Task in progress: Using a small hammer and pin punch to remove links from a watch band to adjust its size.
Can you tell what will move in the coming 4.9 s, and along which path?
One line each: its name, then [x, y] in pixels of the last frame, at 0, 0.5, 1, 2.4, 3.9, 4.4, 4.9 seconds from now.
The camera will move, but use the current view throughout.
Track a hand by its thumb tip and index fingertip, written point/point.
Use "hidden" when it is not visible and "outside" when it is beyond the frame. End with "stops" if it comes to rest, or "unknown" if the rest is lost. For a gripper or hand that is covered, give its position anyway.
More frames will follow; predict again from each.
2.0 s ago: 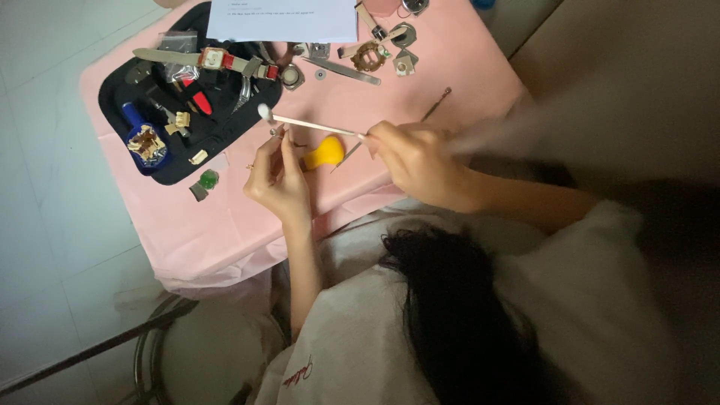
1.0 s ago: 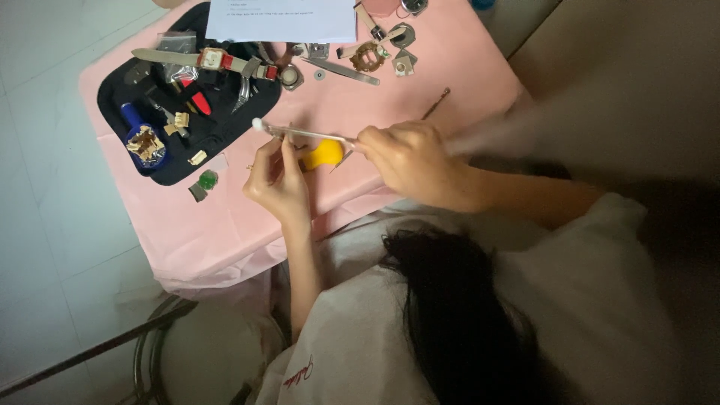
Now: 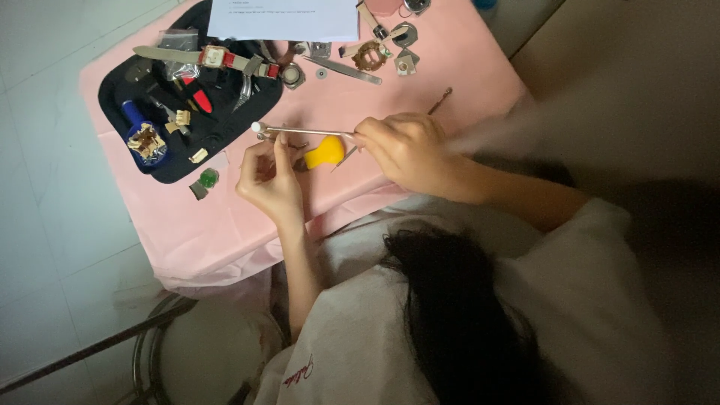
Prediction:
small watchmaker's hammer: [311, 132] [297, 135] [290, 131] [281, 137] [293, 134] [362, 108] [385, 106]
right hand: [360, 134]/[363, 141] [351, 140]/[358, 146] [347, 136]/[350, 140] [344, 145]/[343, 148] [357, 140]/[357, 144] [391, 106]/[391, 105] [413, 141]/[412, 123]

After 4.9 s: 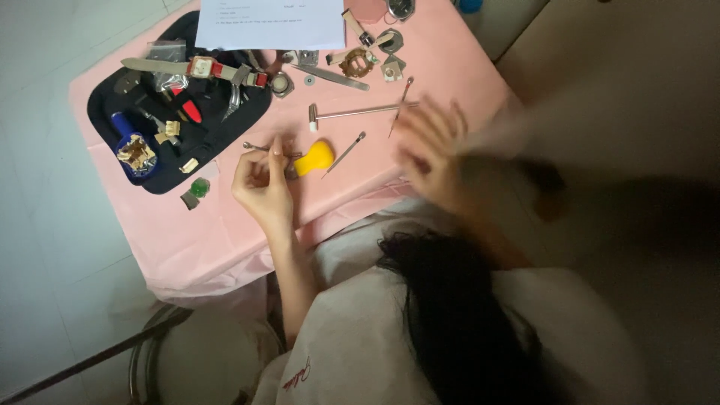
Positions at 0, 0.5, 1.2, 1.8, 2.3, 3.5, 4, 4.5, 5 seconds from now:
metal pin punch: [264, 150] [252, 165] [261, 158] [263, 156] [263, 156] [250, 159] [254, 153] [266, 139] [292, 130]
left hand: [277, 142]/[276, 153] [265, 157]/[266, 170] [275, 147]/[277, 162] [276, 149]/[278, 161] [276, 149]/[277, 162] [257, 150]/[269, 164] [265, 145]/[273, 163] [277, 136]/[282, 154] [298, 133]/[297, 133]
right hand: [392, 146]/[391, 128] [388, 162]/[377, 140] [395, 158]/[384, 135] [397, 157]/[387, 135] [397, 159]/[386, 134] [481, 169]/[490, 139] unknown

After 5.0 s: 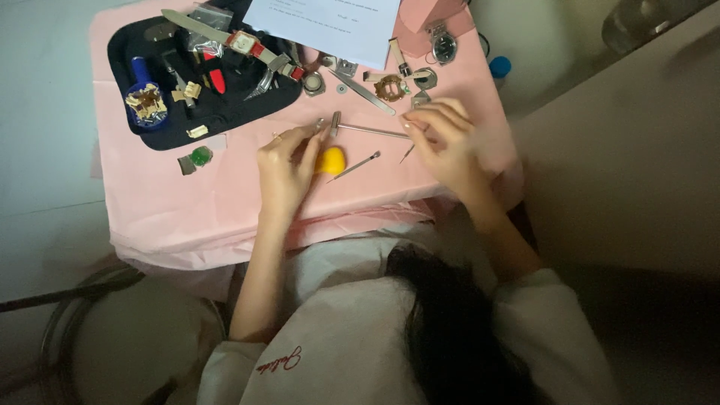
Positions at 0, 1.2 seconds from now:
left hand: [321, 132]/[321, 132] [309, 152]/[305, 141]
right hand: [403, 123]/[404, 118] [321, 150]/[313, 152]

